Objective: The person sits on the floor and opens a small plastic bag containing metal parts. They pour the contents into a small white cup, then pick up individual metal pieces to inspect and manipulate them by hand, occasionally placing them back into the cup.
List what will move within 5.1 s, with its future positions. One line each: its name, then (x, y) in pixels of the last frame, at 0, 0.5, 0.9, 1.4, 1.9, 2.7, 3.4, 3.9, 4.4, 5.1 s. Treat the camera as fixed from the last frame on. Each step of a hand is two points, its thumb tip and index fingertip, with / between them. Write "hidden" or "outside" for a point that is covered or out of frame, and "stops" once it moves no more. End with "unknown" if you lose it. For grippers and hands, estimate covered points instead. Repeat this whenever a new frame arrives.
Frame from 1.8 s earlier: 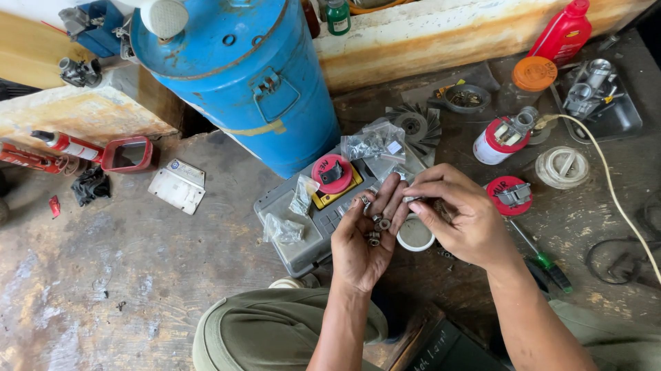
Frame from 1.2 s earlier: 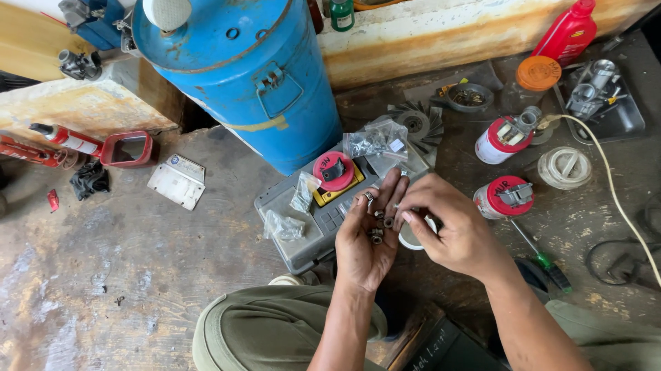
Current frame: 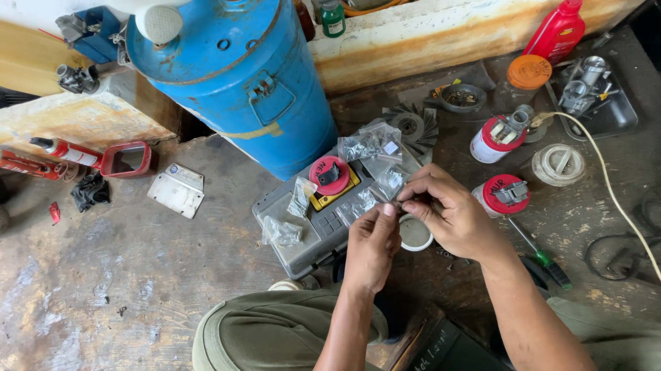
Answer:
small steel bolt: (401, 204) (403, 201) (401, 202) (401, 205) (391, 202) (401, 201) (391, 198) (388, 203) stops
left hand: (390, 209)/(405, 214) (385, 204)/(390, 201) (388, 207)/(390, 200) (385, 210)/(389, 196) (381, 211)/(385, 196) (372, 207)/(378, 192) (402, 208)/(392, 193) (386, 207)/(387, 199) (388, 206)/(382, 191) (387, 207)/(387, 202)
right hand: (404, 205)/(400, 200) (402, 207)/(397, 197) (398, 204)/(396, 198) (399, 209)/(399, 198) (405, 204)/(396, 202) (412, 192)/(406, 218) (403, 192)/(406, 216) (394, 204)/(393, 209) (400, 199)/(391, 215) (396, 203)/(395, 223)

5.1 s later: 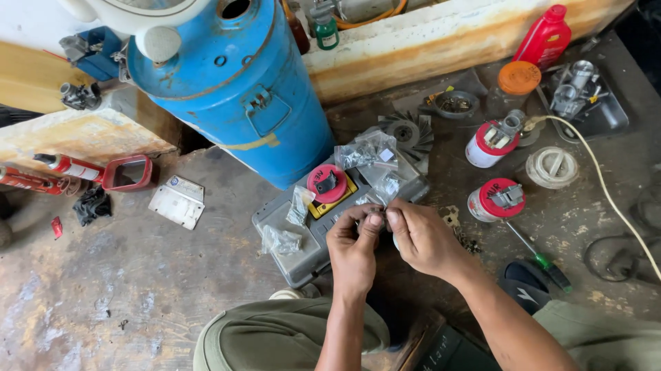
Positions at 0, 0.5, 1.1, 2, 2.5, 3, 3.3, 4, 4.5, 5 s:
small steel bolt: (381, 210) (380, 209) (382, 215) (382, 215) (405, 191) (387, 211) (385, 210) (384, 212) (382, 208) (383, 213)
left hand: (382, 215)/(382, 210) (384, 214)/(384, 209) (388, 221)/(387, 214) (379, 216)/(381, 209) (364, 219)/(367, 193) (384, 218)/(386, 211) (375, 216)/(381, 210) (375, 219)/(378, 212) (373, 215)/(377, 207) (380, 221)/(385, 208)
right hand: (390, 211)/(390, 230) (386, 212)/(383, 214) (400, 215)/(390, 232) (381, 216)/(382, 208) (410, 197)/(407, 188) (395, 205)/(387, 210) (388, 210)/(386, 210) (394, 225)/(389, 207) (394, 214)/(384, 210) (397, 212)/(387, 220)

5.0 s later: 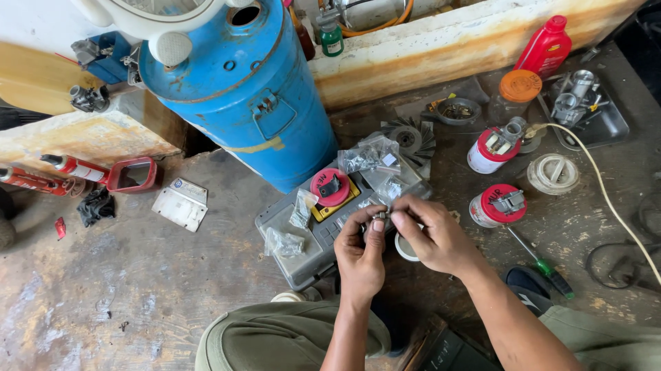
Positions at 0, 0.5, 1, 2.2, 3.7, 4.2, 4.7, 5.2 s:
small steel bolt: (384, 214) (392, 220) (409, 211) (389, 219) (395, 219) (409, 207) (420, 202) (423, 188)
handful of metal nuts: hidden hidden (370, 243) (373, 241) (372, 231) (373, 229) (379, 239) (395, 249)
left hand: (381, 222)/(387, 209) (387, 227)/(391, 212) (338, 216)/(375, 190) (326, 214)/(379, 186) (375, 224)/(373, 206) (374, 222)/(374, 203) (378, 218)/(383, 207) (395, 220)/(405, 200)
right hand: (399, 214)/(389, 222) (405, 212)/(407, 243) (416, 203)/(405, 232) (392, 225)/(385, 212) (400, 225)/(394, 215) (410, 212)/(407, 200) (423, 206)/(420, 196) (438, 194)/(428, 182)

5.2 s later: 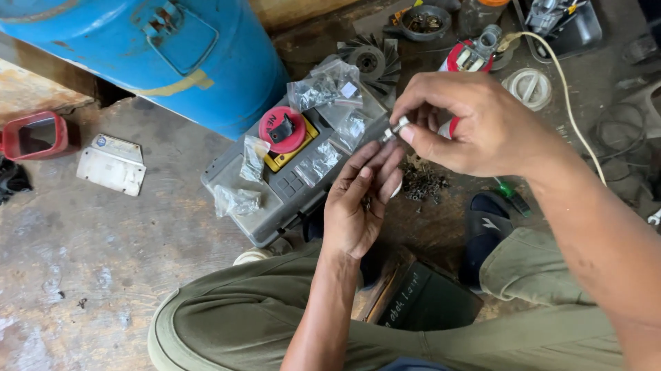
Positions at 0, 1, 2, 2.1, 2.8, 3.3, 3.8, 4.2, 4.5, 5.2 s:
small steel bolt: (396, 129) (393, 165) (390, 155) (383, 156) (374, 159) (377, 158) (371, 160) (368, 159) hidden hidden
left hand: (366, 170)/(376, 145) (374, 164)/(387, 168) (375, 163)/(380, 168) (372, 160)/(377, 165) (363, 161)/(372, 163) (360, 160)/(371, 163) (351, 161)/(365, 164) (365, 161)/(373, 165) (363, 160)/(370, 170) (370, 161)/(381, 178)
right hand: (414, 136)/(402, 121) (403, 169)/(387, 161) (398, 163)/(390, 153) (396, 152)/(387, 159) (385, 157)/(381, 162) (385, 169)/(377, 155) (382, 172)/(367, 159) (382, 163)/(372, 163) (383, 173)/(368, 164) (398, 169)/(386, 164)

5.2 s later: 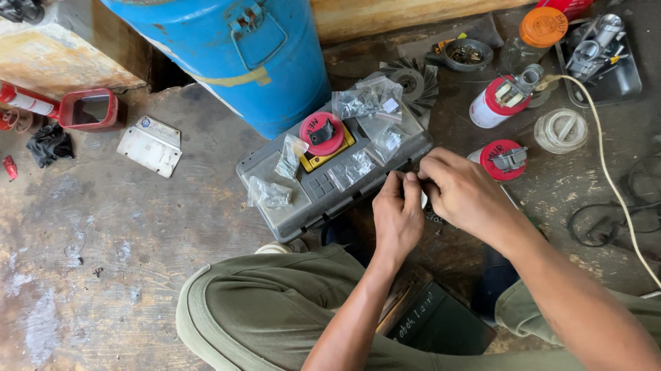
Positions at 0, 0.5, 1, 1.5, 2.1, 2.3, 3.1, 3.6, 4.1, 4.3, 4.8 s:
small steel bolt: hidden hidden (429, 182) (424, 179) (404, 187) (403, 187) (417, 180) (429, 174) stops
handful of metal nuts: hidden hidden hidden (399, 199) (399, 200) (398, 200) (396, 201) (392, 201) (382, 201) stops
left hand: (408, 174)/(416, 192) (407, 174)/(418, 193) (398, 174)/(406, 192) (377, 167)/(391, 183) (377, 173)/(392, 186) (375, 172)/(390, 184) (368, 171)/(388, 179) (364, 170)/(382, 184) (359, 170)/(374, 182) (358, 171)/(373, 181) (390, 181)/(371, 186)
right hand: (432, 186)/(421, 179) (435, 188)/(422, 180) (434, 189)/(431, 178) (428, 187)/(418, 177) (416, 193)/(415, 198) (407, 195)/(417, 195) (420, 180)/(414, 174) (432, 170)/(420, 164) (435, 185)/(434, 168) (433, 198)/(424, 164) (432, 180)/(421, 168)

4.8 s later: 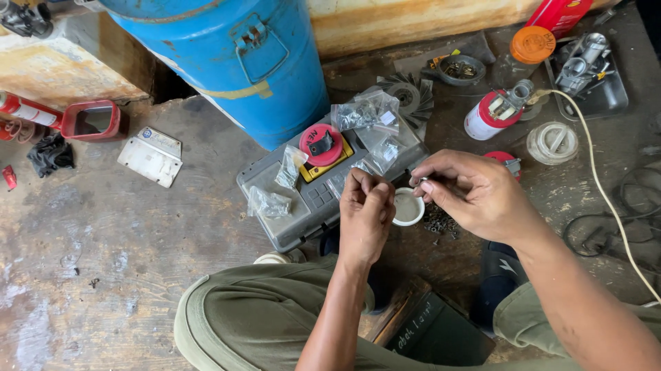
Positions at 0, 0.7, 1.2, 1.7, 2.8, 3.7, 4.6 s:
small steel bolt: (422, 180) (410, 176) (411, 174) (411, 175) (417, 191) (395, 202) (408, 205)
left hand: (386, 187)/(368, 192) (404, 182)/(402, 186) (405, 180)/(402, 183) (404, 182)/(405, 181) (338, 170)/(378, 154) (340, 172)/(394, 154) (336, 176)/(392, 156)
right hand: (427, 185)/(416, 174) (421, 180)/(414, 172) (424, 181)/(420, 174) (421, 187)/(412, 164) (419, 202)/(405, 182) (410, 202)/(400, 201) (400, 220)/(397, 214)

